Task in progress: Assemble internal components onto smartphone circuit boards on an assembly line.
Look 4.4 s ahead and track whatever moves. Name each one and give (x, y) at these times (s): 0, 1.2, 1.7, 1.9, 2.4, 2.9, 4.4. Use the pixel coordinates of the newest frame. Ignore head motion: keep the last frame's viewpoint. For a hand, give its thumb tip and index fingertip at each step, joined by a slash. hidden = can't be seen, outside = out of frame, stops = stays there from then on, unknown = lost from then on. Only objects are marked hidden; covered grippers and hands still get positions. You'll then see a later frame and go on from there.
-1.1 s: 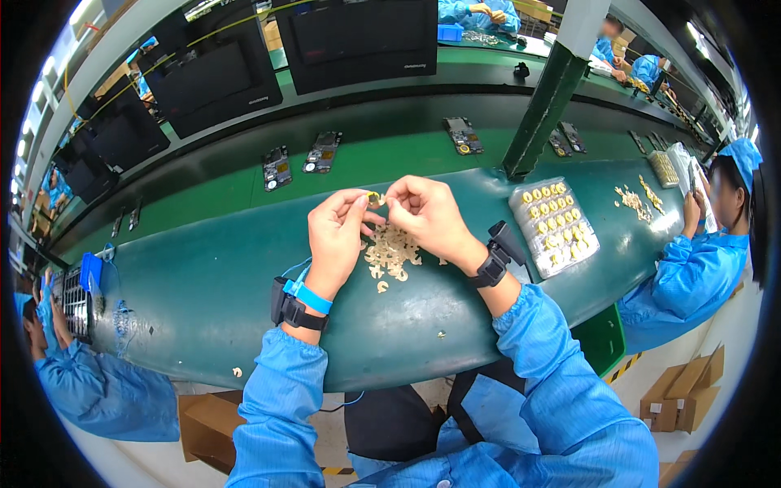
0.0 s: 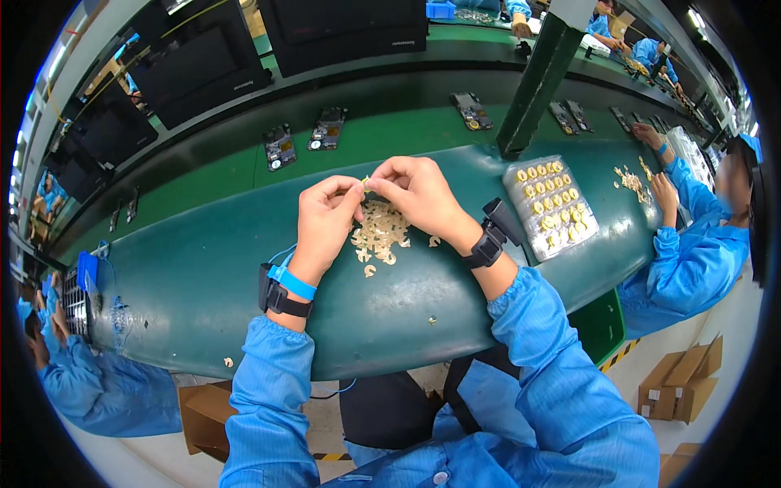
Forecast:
small yellow ring component: (366, 183) (386, 157) (367, 184) (367, 186) (366, 188) (366, 186) (352, 180)
black smartphone circuit board: (279, 146) (308, 149) (371, 149) (377, 149) (380, 154) (382, 150) (368, 150)
left hand: (362, 187)/(367, 189) (287, 160)/(295, 160) (351, 177)/(363, 164) (354, 175)/(364, 165) (356, 176)/(366, 164) (361, 181)/(368, 164) (349, 176)/(350, 160)
right hand: (373, 184)/(375, 183) (392, 159)/(394, 160) (376, 179)/(379, 180) (378, 181)/(382, 181) (376, 185)/(379, 182) (376, 185)/(381, 182) (377, 173)/(386, 182)

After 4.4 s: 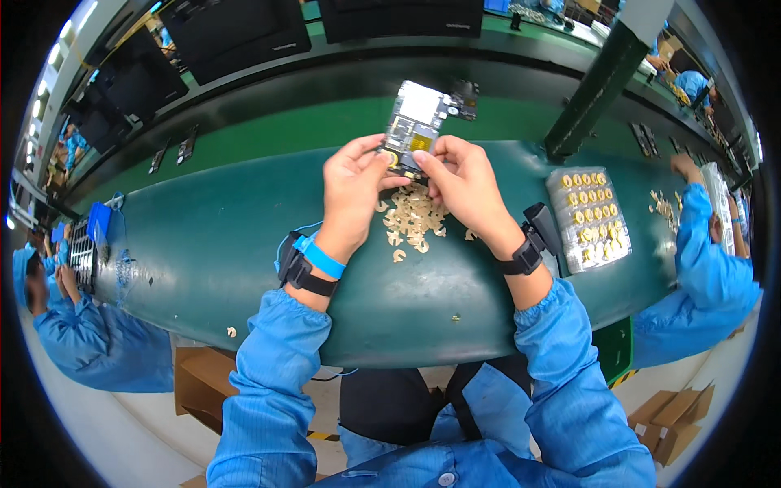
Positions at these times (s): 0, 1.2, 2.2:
small yellow ring component: (390, 159) (431, 120) (431, 120)
black smartphone circuit board: (414, 129) (438, 106) (438, 106)
left hand: (387, 154)/(390, 138) (399, 164)/(400, 156) (399, 169)/(400, 161)
right hand: (418, 156)/(426, 166) (599, 206)/(601, 198) (587, 250)/(589, 242)

